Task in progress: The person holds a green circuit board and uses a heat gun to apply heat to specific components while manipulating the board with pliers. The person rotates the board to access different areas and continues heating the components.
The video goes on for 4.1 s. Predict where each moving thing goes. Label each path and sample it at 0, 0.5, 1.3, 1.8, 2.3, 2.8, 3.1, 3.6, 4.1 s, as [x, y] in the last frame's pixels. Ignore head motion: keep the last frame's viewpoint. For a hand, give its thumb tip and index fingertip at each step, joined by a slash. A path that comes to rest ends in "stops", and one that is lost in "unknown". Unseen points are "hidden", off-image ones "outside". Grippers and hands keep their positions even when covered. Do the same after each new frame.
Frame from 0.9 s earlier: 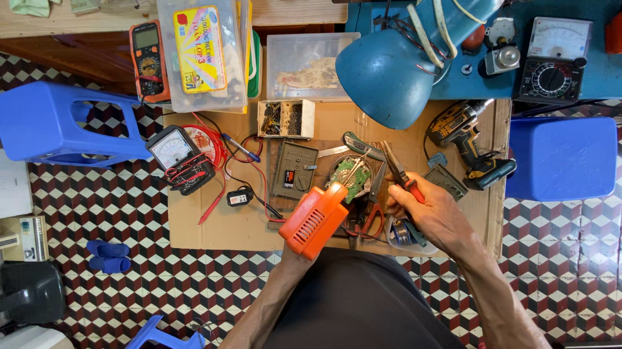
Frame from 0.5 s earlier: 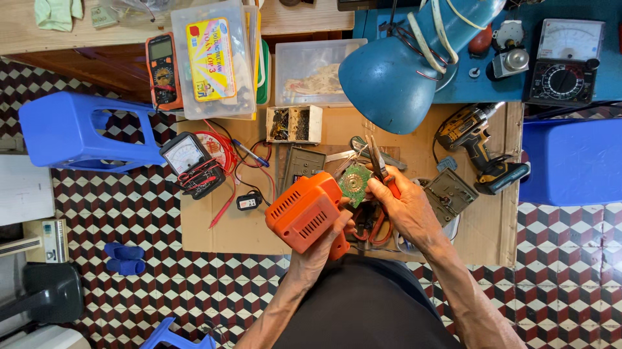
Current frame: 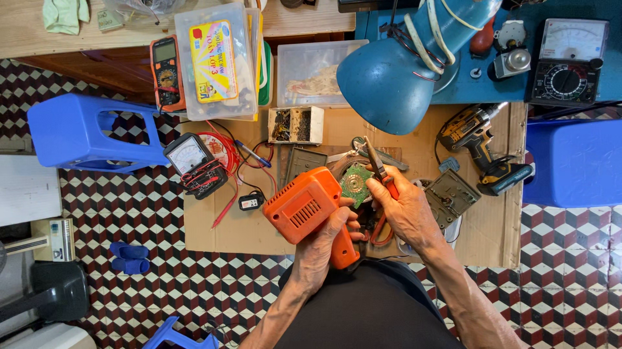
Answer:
orange soldering gun: [309, 208] [312, 207] [312, 207] [317, 211] [314, 208] [309, 219] [312, 224] [320, 229] [314, 221]
red-handled needle-nose pliers: [381, 172] [387, 171] [385, 169] [376, 171] [382, 173] [386, 183] [389, 189] [392, 191] [396, 186]
left hand: [344, 218]/[349, 203] [343, 217]/[352, 205] [327, 206]/[351, 207] [327, 201]/[350, 206] [335, 211]/[354, 209] [339, 234]/[340, 215] [338, 242]/[337, 227] [338, 235]/[347, 222] [349, 237]/[346, 215]
right hand: [371, 183]/[372, 178] [376, 182]/[378, 180] [372, 177]/[372, 170] [363, 178]/[367, 173] [371, 182]/[367, 178] [378, 197]/[372, 188] [380, 201]/[373, 193] [380, 200]/[381, 202] [386, 199]/[385, 185]

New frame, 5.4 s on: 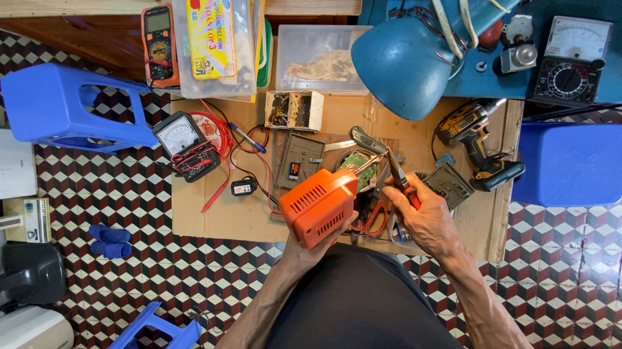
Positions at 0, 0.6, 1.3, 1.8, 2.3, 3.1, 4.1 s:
orange soldering gun: [318, 207] [336, 225] [340, 229] [330, 229] [309, 210] [305, 208] [286, 202]
red-handled needle-nose pliers: [401, 181] [415, 192] [418, 194] [414, 186] [391, 171] [389, 165] [482, 235]
left hand: [345, 233]/[354, 216] [353, 230]/[346, 200] [354, 234]/[349, 208] [354, 228]/[342, 207] [340, 215]/[335, 201] [335, 219]/[333, 205] [300, 195]/[320, 193]
right hand: [389, 190]/[387, 191] [404, 204]/[402, 204] [410, 207]/[414, 214] [406, 200]/[403, 195] [381, 183]/[375, 181] [378, 176]/[376, 169] [466, 233]/[469, 237]

